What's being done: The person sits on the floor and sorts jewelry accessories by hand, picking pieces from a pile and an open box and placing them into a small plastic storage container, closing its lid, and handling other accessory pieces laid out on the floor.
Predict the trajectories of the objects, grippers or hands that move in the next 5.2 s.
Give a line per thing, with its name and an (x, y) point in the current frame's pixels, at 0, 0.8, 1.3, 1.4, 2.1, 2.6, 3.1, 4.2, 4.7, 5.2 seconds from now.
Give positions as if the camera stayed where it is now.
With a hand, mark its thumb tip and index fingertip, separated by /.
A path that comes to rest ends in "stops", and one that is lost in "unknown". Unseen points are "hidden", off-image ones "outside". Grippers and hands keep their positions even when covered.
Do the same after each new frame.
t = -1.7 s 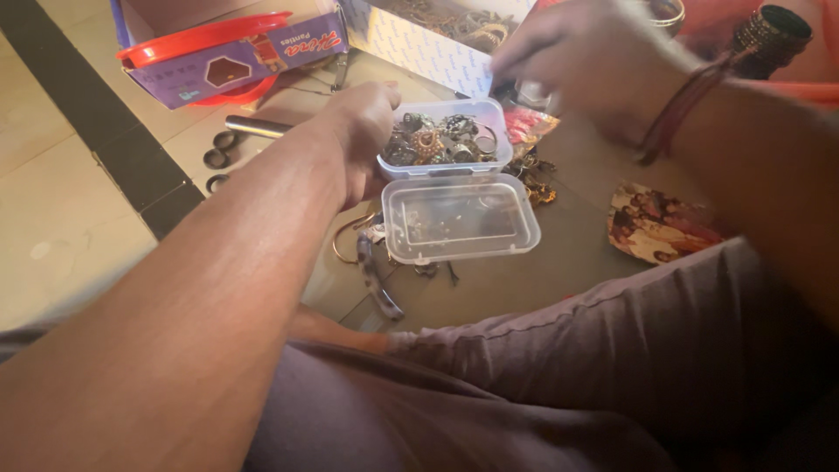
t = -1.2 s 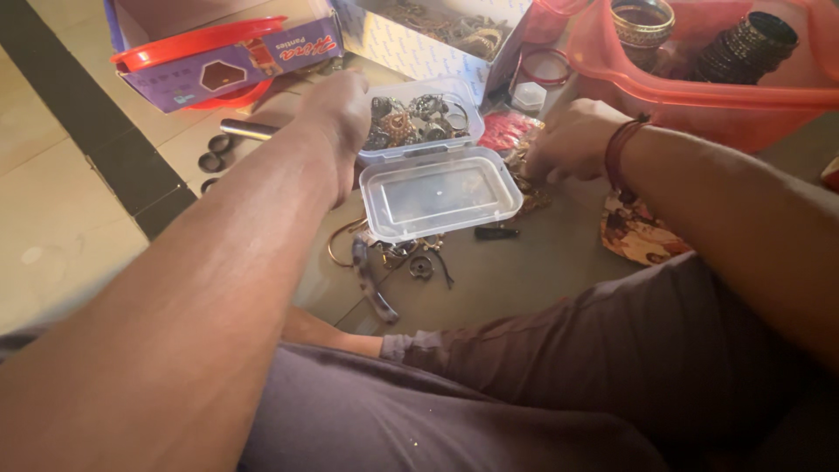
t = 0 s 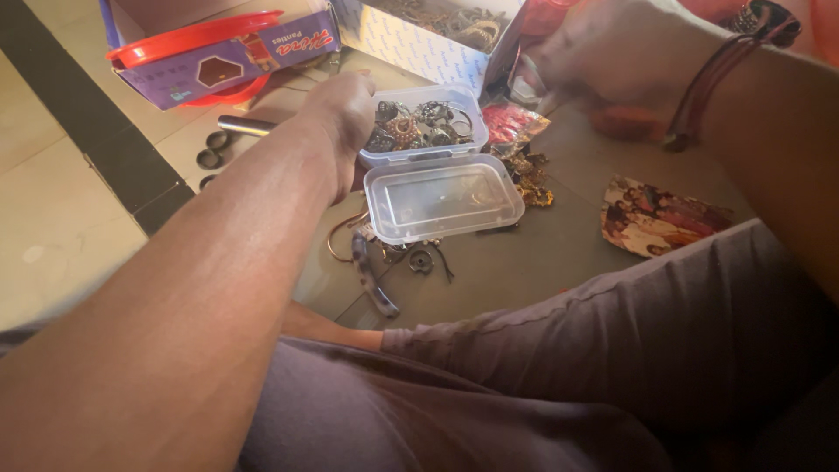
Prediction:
rose-gold floral ring: (402, 131) (401, 120) (385, 123) (389, 123) (394, 129) (396, 130) (405, 132) stops
large silver studded ring: hidden hidden hidden hidden (514, 144) (519, 98) (485, 32) (501, 49) (541, 38) (532, 45)
left hand: (368, 71)/(393, 101) (364, 65)/(385, 98) (347, 62)/(369, 85) (351, 71)/(371, 93) (358, 70)/(375, 88) (356, 62)/(375, 86) (369, 75)/(401, 101) stops
right hand: (548, 94)/(543, 92) (540, 57)/(519, 72) (496, 179)/(507, 164) (498, 178)/(511, 167) (551, 122)/(546, 122) (529, 112)/(524, 102) (500, 37)/(492, 55) (516, 58)/(501, 65) (534, 52)/(513, 46) (529, 53)/(502, 53)

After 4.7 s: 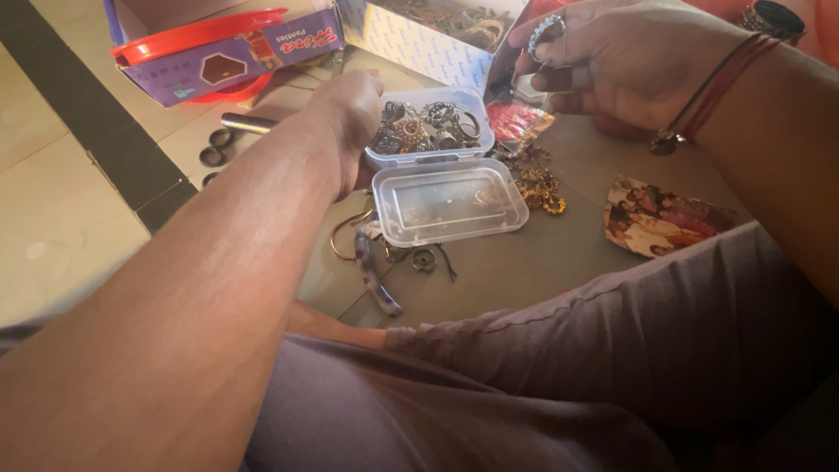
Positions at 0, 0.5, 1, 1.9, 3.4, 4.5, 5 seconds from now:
clear plastic container with hinged lid: (438, 161) (438, 161) (444, 166) (426, 158) (445, 178) (429, 165) (441, 175)
large silver studded ring: (545, 37) (537, 44) (462, 81) hidden hidden hidden hidden
left hand: (378, 74)/(406, 99) (378, 75)/(405, 95) (384, 77)/(415, 106) (358, 83)/(396, 96) (394, 97)/(430, 121) (376, 93)/(417, 111) (386, 96)/(424, 120)
right hand: (539, 51)/(518, 45) (534, 52)/(506, 52) (478, 72)/(477, 86) (494, 156)/(498, 139) (436, 139)/(426, 128) (534, 158)/(517, 141) (461, 83)/(457, 90)

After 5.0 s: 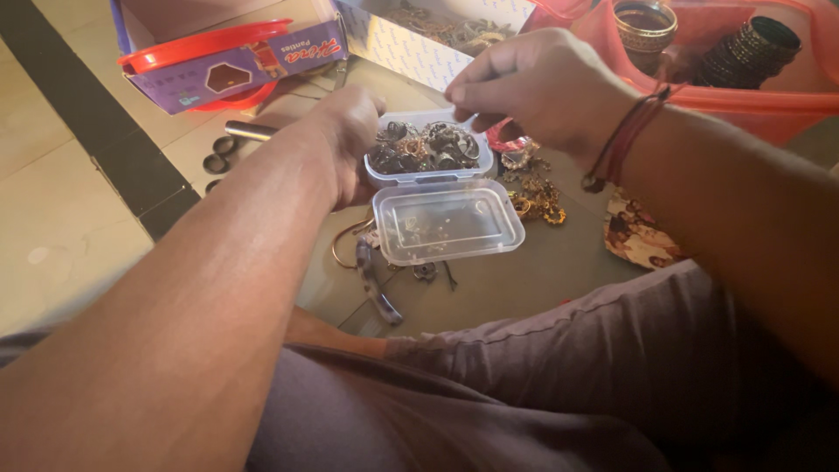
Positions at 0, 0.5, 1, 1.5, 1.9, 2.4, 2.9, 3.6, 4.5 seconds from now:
clear plastic container with hinged lid: (438, 182) (426, 164) (419, 156) (419, 171) (430, 174) (427, 166) (423, 179) (438, 194) (439, 197)
round gold ring: hidden hidden hidden hidden hidden hidden (528, 161) (452, 170) (450, 174)
left hand: (384, 105)/(422, 128) (364, 88)/(388, 99) (340, 92)/(370, 102) (350, 99)/(384, 109) (377, 102)/(411, 114) (351, 96)/(386, 107) (367, 109)/(405, 128) (396, 112)/(432, 137) (398, 118)/(435, 139)
right hand: (457, 93)/(453, 100) (521, 121)/(505, 96) (469, 166)/(475, 154) (503, 98)/(496, 81) (483, 71)/(471, 68) (536, 215)/(531, 184) (532, 155)/(525, 154) (558, 212)/(575, 201) (542, 174)/(535, 170)

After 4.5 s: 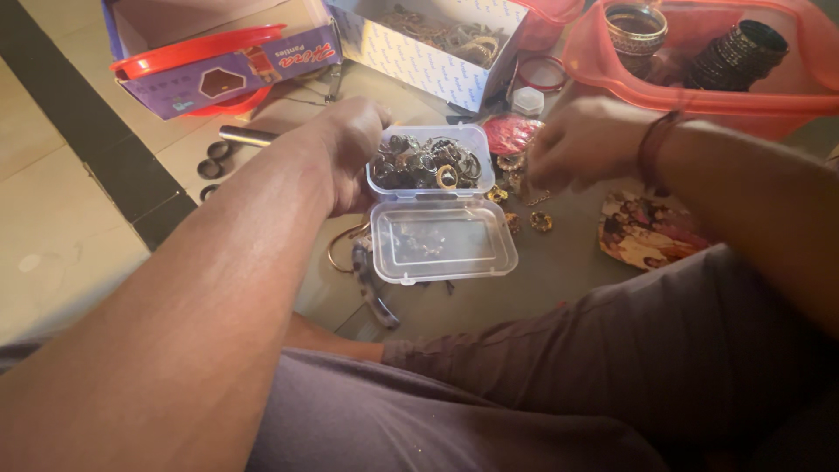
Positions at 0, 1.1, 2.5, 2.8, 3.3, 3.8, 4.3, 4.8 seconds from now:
gold openwork ring: (536, 187) (475, 138) hidden hidden hidden hidden hidden hidden
copper-gold ornate ring: (510, 223) (510, 223) hidden (454, 121) (427, 132) (424, 133) (429, 141) hidden
gold disc ring: (498, 194) (498, 194) (498, 194) (498, 194) (511, 169) (524, 142) (514, 141) (502, 140)
right hand: (539, 175)/(531, 171) (526, 114)/(510, 106) (524, 196)/(537, 201) (522, 90)/(519, 104) (499, 200)/(505, 184) (535, 129)/(521, 140) (455, 132)/(457, 126) (455, 156)/(455, 152)

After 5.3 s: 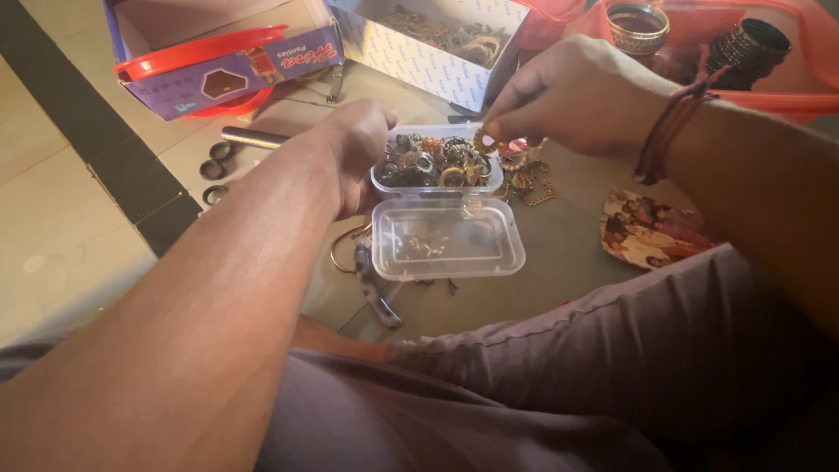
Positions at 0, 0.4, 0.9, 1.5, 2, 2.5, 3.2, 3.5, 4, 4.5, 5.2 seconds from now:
clear plastic container with hinged lid: (440, 198) (437, 201) (436, 204) (436, 197) (442, 183) (458, 182) (448, 183) (444, 183) (443, 177) (382, 187) (366, 181)
gold disc ring: (486, 139) (479, 160) (476, 159) (471, 145) (475, 124) hidden hidden hidden hidden hidden hidden
left hand: (395, 117)/(432, 143) (399, 121)/(432, 145) (396, 121)/(428, 142) (393, 116)/(431, 137) (388, 94)/(428, 120) (432, 140)/(448, 143) (442, 140)/(449, 146) (443, 138)/(450, 147) (436, 144)/(448, 150) (325, 75)/(391, 121) (306, 83)/(359, 123)
right hand: (491, 134)/(490, 127) (492, 154)/(478, 147) (484, 157)/(487, 144) (484, 157)/(480, 134) (487, 136)/(474, 145) (495, 124)/(485, 136) (485, 130)/(473, 141) (487, 129)/(474, 143) (488, 121)/(475, 133) (502, 137)/(493, 154) (499, 210)/(497, 188)

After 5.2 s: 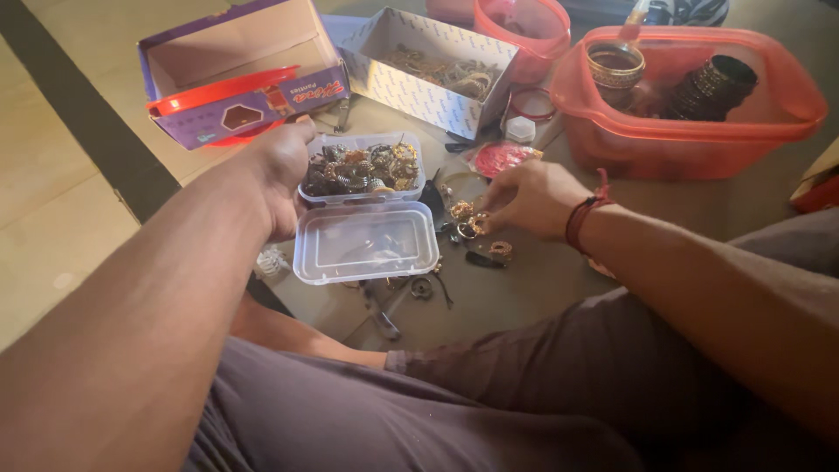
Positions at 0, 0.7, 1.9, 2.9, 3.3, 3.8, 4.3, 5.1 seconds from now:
clear plastic container with hinged lid: (364, 203) (380, 205) (406, 214) (404, 218) (405, 220) (405, 220) (411, 214) (410, 214)
gold beaded cluster ring: (480, 224) (500, 153) (366, 159) (377, 174) hidden hidden hidden hidden
small gold ornate ring: hidden hidden hidden (506, 187) (506, 187) (500, 146) (438, 144) (431, 162)
left hand: (312, 118)/(359, 151) (335, 114)/(375, 149) (368, 123)/(415, 158) (393, 158)/(414, 181) (393, 159)/(416, 179) (393, 157)/(421, 182) (399, 161)/(426, 173) (393, 159)/(418, 178)
right hand: (487, 230)/(486, 210) (505, 168)/(496, 165) (390, 158)/(388, 149) (562, 184)/(550, 174) (519, 208)/(529, 202) (515, 148)/(504, 151) (446, 149)/(447, 148) (461, 154)/(445, 149)

